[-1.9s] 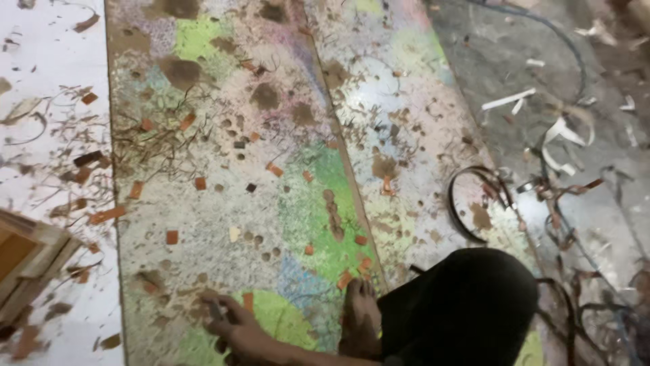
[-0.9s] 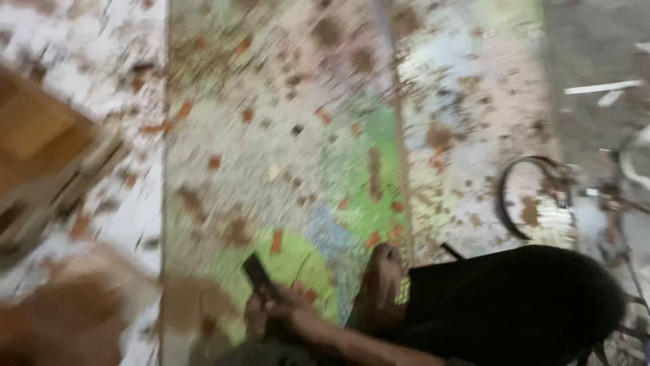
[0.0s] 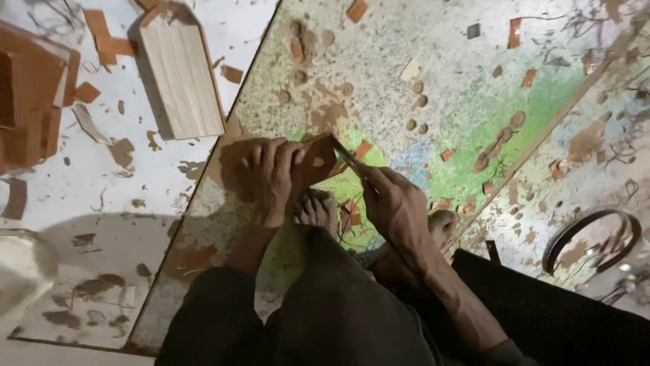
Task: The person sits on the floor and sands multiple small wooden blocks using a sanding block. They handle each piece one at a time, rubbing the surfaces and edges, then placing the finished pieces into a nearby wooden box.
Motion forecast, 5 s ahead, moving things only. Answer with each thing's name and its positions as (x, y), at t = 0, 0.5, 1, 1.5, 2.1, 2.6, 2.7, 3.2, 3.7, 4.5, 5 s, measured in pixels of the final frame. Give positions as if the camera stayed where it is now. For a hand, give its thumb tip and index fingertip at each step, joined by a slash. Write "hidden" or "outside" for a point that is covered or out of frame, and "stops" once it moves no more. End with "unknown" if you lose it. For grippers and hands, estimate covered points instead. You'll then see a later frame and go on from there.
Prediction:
dark slotted metal blade: (350, 163) (320, 142) (461, 145) (421, 167) (337, 129) (342, 118) (420, 82) (465, 149) (361, 177) (447, 22) (401, 115)
brown laminated wooden block: (305, 165) (308, 172) (324, 159) (295, 147) (306, 155) (306, 155) (304, 154) (295, 117) (333, 82) (360, 84) (356, 84)
left hand: (299, 149)/(298, 145) (308, 159)/(297, 155) (321, 173)/(314, 135) (280, 105)/(263, 89) (303, 138)/(298, 135) (304, 135)/(297, 132) (308, 136)/(297, 129) (323, 142)/(271, 98) (225, 65)/(148, 65) (351, 132)/(354, 90) (357, 145)/(356, 97)
right hand: (365, 183)/(357, 164) (349, 133)/(354, 142) (479, 155)/(479, 149) (443, 181)/(444, 173) (360, 146)/(348, 135) (355, 119)/(361, 114) (430, 84)/(433, 70) (480, 147)/(436, 128) (362, 198)/(364, 182) (406, 58)/(413, 51) (369, 139)/(371, 133)

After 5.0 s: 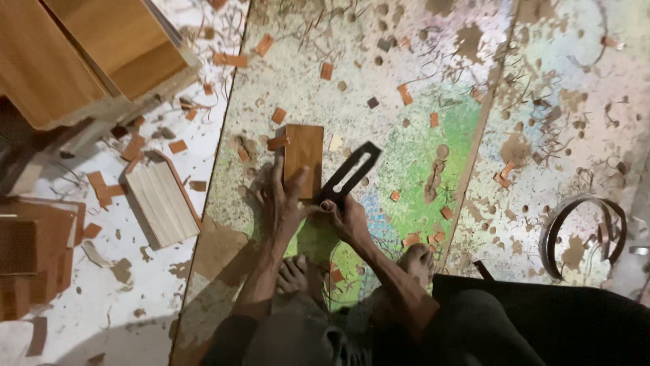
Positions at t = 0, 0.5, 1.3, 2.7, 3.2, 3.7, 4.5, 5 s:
dark slotted metal blade: (348, 175) (416, 201) (371, 227) (359, 208) (352, 199) (340, 158) (374, 241) (340, 157)
brown laminated wooden block: (303, 163) (301, 155) (307, 194) (287, 189) (287, 203) (288, 203) (290, 206) (296, 213)
left hand: (319, 209)/(304, 173) (279, 139)/(274, 131) (300, 173)/(305, 160) (287, 167)/(285, 164) (288, 182)/(289, 171) (298, 197)/(289, 178) (275, 175)/(278, 166) (269, 183)/(268, 168)
right hand: (328, 202)/(330, 196) (446, 156)/(437, 144) (314, 200)/(329, 182) (311, 210)/(310, 186) (297, 201)/(299, 175) (292, 198)/(288, 180) (319, 222)/(317, 199) (283, 179)/(276, 161)

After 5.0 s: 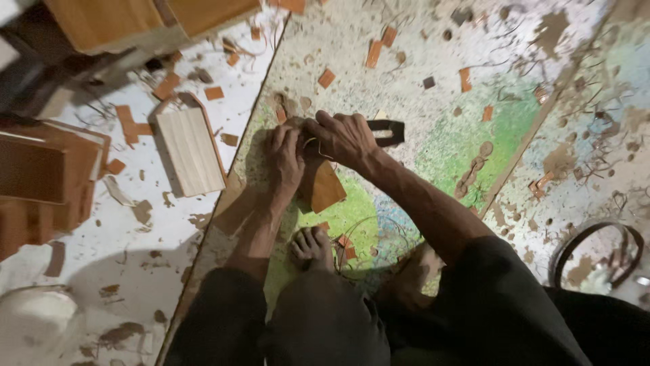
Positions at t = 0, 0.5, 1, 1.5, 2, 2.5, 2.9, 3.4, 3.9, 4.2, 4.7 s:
dark slotted metal blade: (378, 132) (347, 211) (352, 163) (352, 208) (405, 85) (362, 132) (382, 120) (398, 209) (364, 203) (382, 213) (396, 186)
brown laminated wooden block: (320, 181) (314, 167) (306, 178) (322, 177) (315, 130) (316, 131) (317, 131) (315, 128) (318, 161) (322, 174) (323, 189)
left hand: (297, 145)/(299, 130) (299, 138)/(286, 115) (277, 133)/(285, 120) (325, 165)/(317, 150) (324, 178)/(315, 142) (322, 180)/(313, 150) (315, 179)/(310, 153) (303, 161)/(306, 159) (331, 119)/(328, 115) (318, 141)/(327, 133) (328, 153)/(328, 145)
right hand: (314, 144)/(309, 124) (334, 205)/(352, 180) (291, 134)/(290, 123) (336, 213)/(349, 183) (373, 122)/(374, 114) (334, 157)/(340, 150) (404, 153)/(404, 149) (400, 164)/(410, 153) (338, 195)/(364, 173) (329, 171)/(344, 159) (329, 165)/(341, 146)

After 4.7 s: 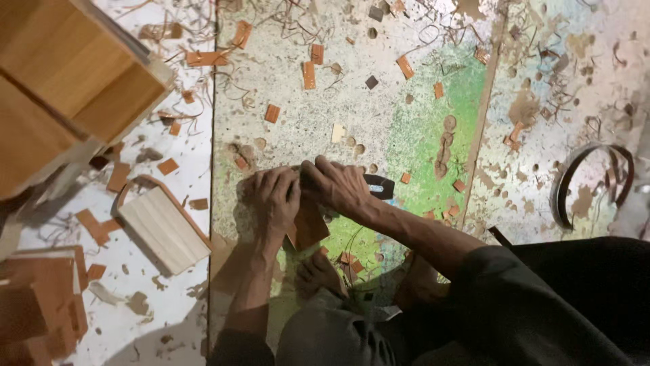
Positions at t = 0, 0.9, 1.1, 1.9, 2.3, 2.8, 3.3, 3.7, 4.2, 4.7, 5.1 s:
dark slotted metal blade: (374, 187) (378, 205) (378, 209) (356, 150) (386, 230) (371, 218) (339, 151) (333, 226) (324, 225) (351, 229) (372, 211)
brown laminated wooden block: (305, 216) (297, 197) (296, 202) (296, 203) (293, 216) (294, 206) (291, 200) (287, 215) outside outside outside
pale wood-grain block: (165, 229) (165, 229) (165, 229) (165, 229) (165, 229) (165, 229) (165, 229) (165, 229) (165, 229) (148, 228) (317, 107)
left hand: (297, 180)/(294, 173) (285, 179)/(287, 172) (290, 185)/(291, 172) (293, 195)/(293, 190) (271, 185)/(268, 175) (278, 179)/(282, 164) (257, 166)/(256, 152) (299, 188)/(288, 171) (13, 116)/outside (186, 226)/(131, 237) (330, 130)/(313, 93)
right hand: (304, 189)/(308, 168) (315, 208)/(317, 183) (307, 205)/(313, 182) (311, 192)/(297, 180) (325, 227)/(325, 208) (302, 210)/(310, 189) (320, 106)/(324, 98) (317, 216)/(322, 200) (304, 214)/(307, 195) (323, 209)/(326, 189) (357, 198)/(359, 177)

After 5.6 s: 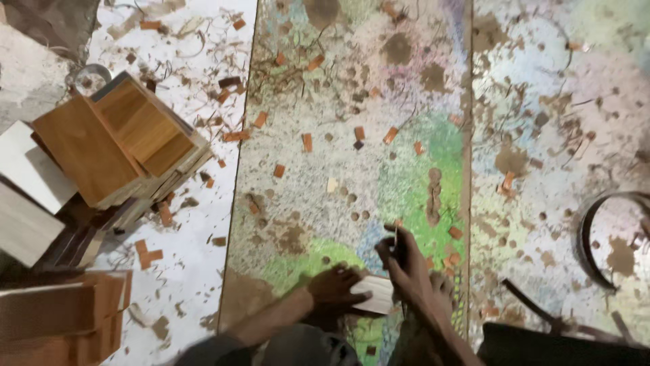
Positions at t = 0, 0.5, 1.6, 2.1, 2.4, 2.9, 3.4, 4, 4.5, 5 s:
dark slotted metal blade: (391, 249) (425, 285) (394, 281) (380, 313) (350, 284) (311, 256) (311, 245) (363, 244) (310, 251) (306, 239)
pale wood-grain block: (368, 295) (381, 179) (289, 116) (285, 267) (295, 271) (297, 272) (296, 270) (296, 261) (286, 269) (289, 270)
left hand: (359, 310)/(371, 287) (373, 204)/(378, 179) (298, 142)/(281, 119) (291, 295)/(273, 268) (292, 263)/(281, 255) (296, 266)/(292, 262) (301, 261)/(287, 256) (295, 255)/(291, 247) (293, 262)/(290, 257) (297, 264)/(289, 254)
right hand: (380, 249)/(387, 228) (411, 284)/(418, 259) (379, 281)/(379, 258) (382, 309)/(371, 302) (373, 305)/(365, 288) (329, 267)/(323, 261) (312, 242)/(326, 235) (382, 246)/(385, 244) (326, 258)/(328, 258) (318, 230)/(322, 229)

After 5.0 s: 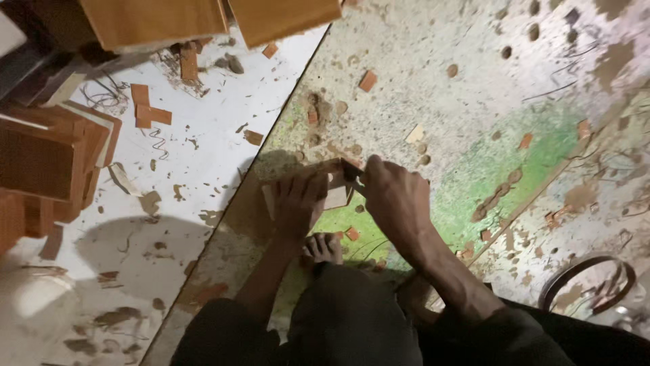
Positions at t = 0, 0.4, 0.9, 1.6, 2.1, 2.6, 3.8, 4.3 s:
dark slotted metal blade: (352, 171) (405, 202) (418, 210) (401, 218) (395, 227) (399, 226) (386, 215) (384, 231)
pale wood-grain block: (315, 191) (295, 181) (344, 132) (354, 138) (348, 135) (355, 127) (354, 142) (353, 143)
left hand: (322, 185)/(321, 173) (344, 193)/(345, 159) (307, 175)/(315, 150) (336, 198)/(355, 161) (303, 153)/(319, 143) (348, 170)/(349, 154) (339, 144)/(339, 139) (333, 184)/(345, 144)
right hand: (372, 170)/(376, 170) (411, 215)/(411, 206) (408, 218)/(418, 199) (392, 216)/(414, 185) (386, 215)/(403, 186) (391, 215)/(411, 187) (373, 214)/(389, 187) (381, 208)/(388, 191)

